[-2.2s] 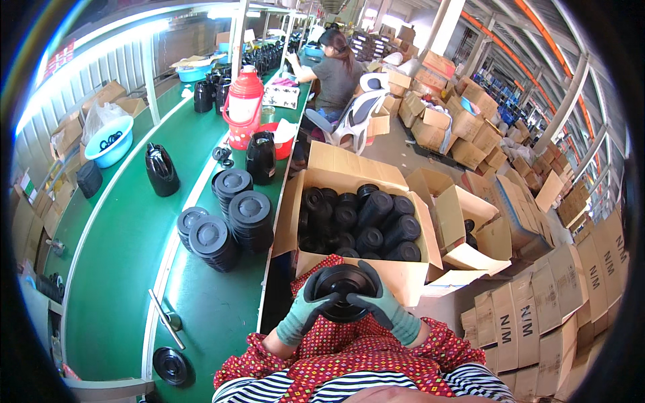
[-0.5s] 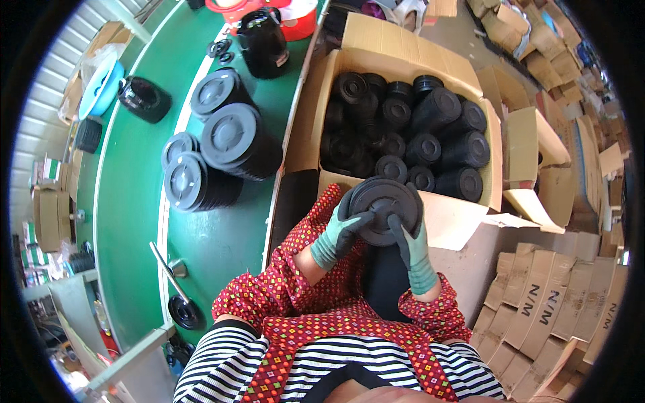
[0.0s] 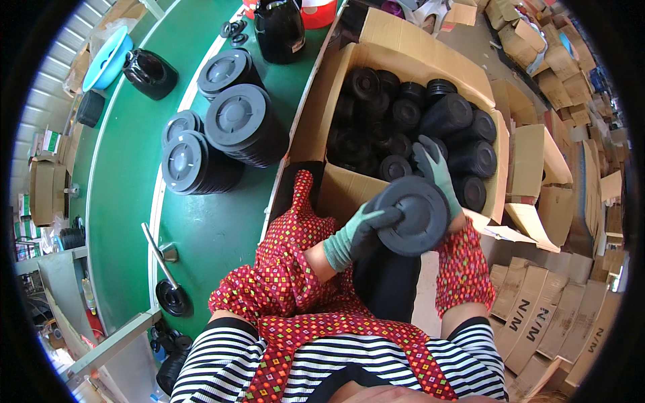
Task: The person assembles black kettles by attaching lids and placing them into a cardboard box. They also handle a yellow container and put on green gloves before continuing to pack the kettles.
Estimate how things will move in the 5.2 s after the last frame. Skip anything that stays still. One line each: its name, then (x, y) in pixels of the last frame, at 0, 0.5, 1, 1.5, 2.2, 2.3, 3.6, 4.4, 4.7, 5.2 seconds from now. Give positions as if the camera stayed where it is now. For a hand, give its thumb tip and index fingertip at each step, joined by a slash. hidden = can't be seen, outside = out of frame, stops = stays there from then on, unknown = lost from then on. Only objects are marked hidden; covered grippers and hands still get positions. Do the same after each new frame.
stack of black round lids: (410, 216) (399, 204) (400, 202) (397, 199) (385, 190) (386, 205) (207, 235) (187, 221) (162, 198) (159, 182)
left hand: (397, 213)/(410, 191) (390, 212)/(392, 197) (391, 210)/(392, 199) (389, 206)/(387, 194) (361, 178)/(376, 171) (354, 180)/(379, 176) (194, 231)/(204, 209) (180, 221)/(185, 214) (161, 203)/(166, 187) (216, 220)/(210, 202)
right hand: (415, 149)/(416, 139) (352, 152)/(371, 141) (392, 134)/(392, 126) (383, 131)/(399, 124) (445, 180)/(479, 137) (429, 205)/(459, 165) (227, 255)/(223, 190) (215, 241)/(225, 182) (255, 240)/(254, 207) (369, 155)/(371, 143)

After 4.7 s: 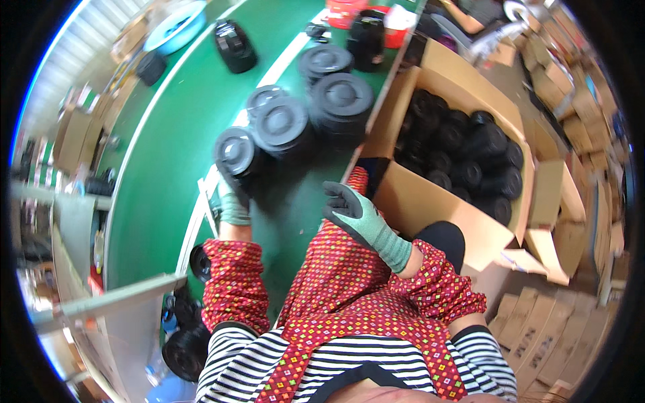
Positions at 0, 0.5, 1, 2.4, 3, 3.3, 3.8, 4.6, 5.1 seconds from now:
stack of black round lids: (239, 154) (235, 142) stops
stack of black round lids: hidden hidden hidden (436, 157) (437, 159) (430, 155) (440, 152) (458, 172) (459, 173)
left hand: (230, 163)/(232, 152) (296, 184)/(286, 171) (439, 161)/(431, 137) (416, 153)/(423, 155) (421, 157)/(424, 158) (419, 152)/(417, 148) (419, 143)/(424, 141) (450, 171)/(437, 156) (452, 174)/(437, 161)
right hand: (326, 213)/(327, 184) (426, 160)/(426, 152) (382, 156)/(392, 151) (392, 131)/(404, 116) (400, 137)/(408, 126) (424, 140)/(428, 126) (467, 150)/(463, 135) (443, 117)/(457, 119) (432, 121)/(448, 118)

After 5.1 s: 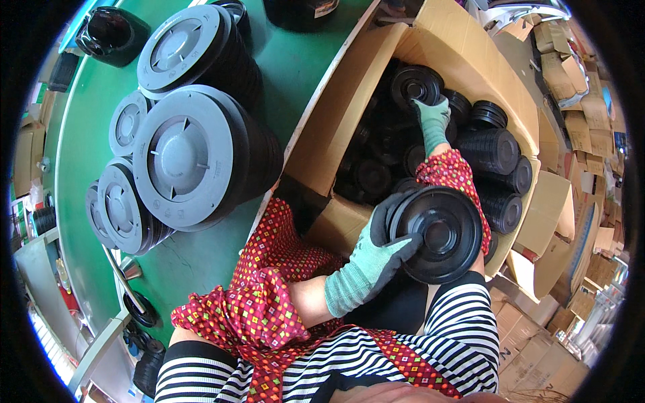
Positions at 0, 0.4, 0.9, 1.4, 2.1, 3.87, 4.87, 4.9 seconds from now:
stack of black round lids: (433, 235) (439, 246) (434, 235) (420, 202) (402, 272) (352, 386) (158, 329) (153, 325)
left hand: (421, 241)/(405, 198) (423, 252)/(414, 210) (417, 238)/(408, 200) (407, 209)/(390, 171) (361, 276)/(360, 207) outside (141, 340)/(134, 296) (134, 334)/(128, 292)
right hand: (412, 99)/(436, 96) (402, 154)/(408, 142) (390, 144)/(401, 133) (495, 178)/(498, 162) (405, 315)/(435, 262) (366, 365)/(350, 340) (160, 340)/(149, 291) (151, 333)/(141, 284)

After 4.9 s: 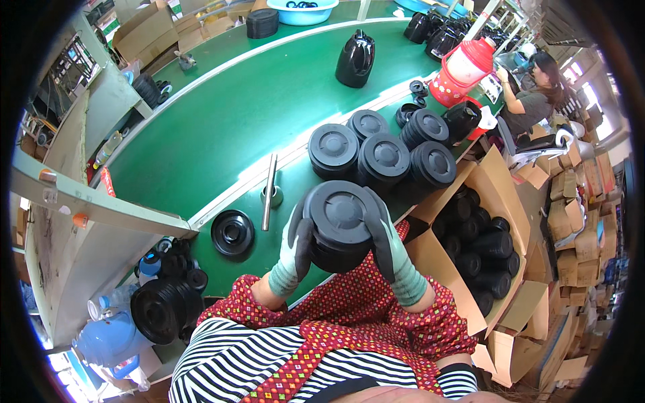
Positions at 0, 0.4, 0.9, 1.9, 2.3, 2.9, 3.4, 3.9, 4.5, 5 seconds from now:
stack of black round lids: (335, 151) (335, 151) (335, 151) (335, 151) (335, 151) (340, 166) hidden hidden hidden hidden
stack of black round lids: (341, 224) (319, 180) (312, 166) (350, 122) (352, 121) (348, 128) (351, 123) (346, 136) stops
left hand: (310, 221)/(315, 196) (282, 180)/(291, 160) (265, 171)/(283, 151) (337, 124)/(318, 102) (338, 121)/(328, 100) (343, 131)/(335, 101) (339, 116)/(335, 92) (391, 256)/(407, 227) (430, 310)/(452, 291) (463, 351)/(482, 339)
right hand: (370, 217)/(368, 193) (333, 183)/(335, 151) (321, 162)/(325, 135) (364, 114)/(371, 98) (378, 128)/(385, 108) (378, 183)/(384, 153) (402, 246)/(423, 220) (431, 359)/(448, 355) (418, 352)/(420, 346) outside

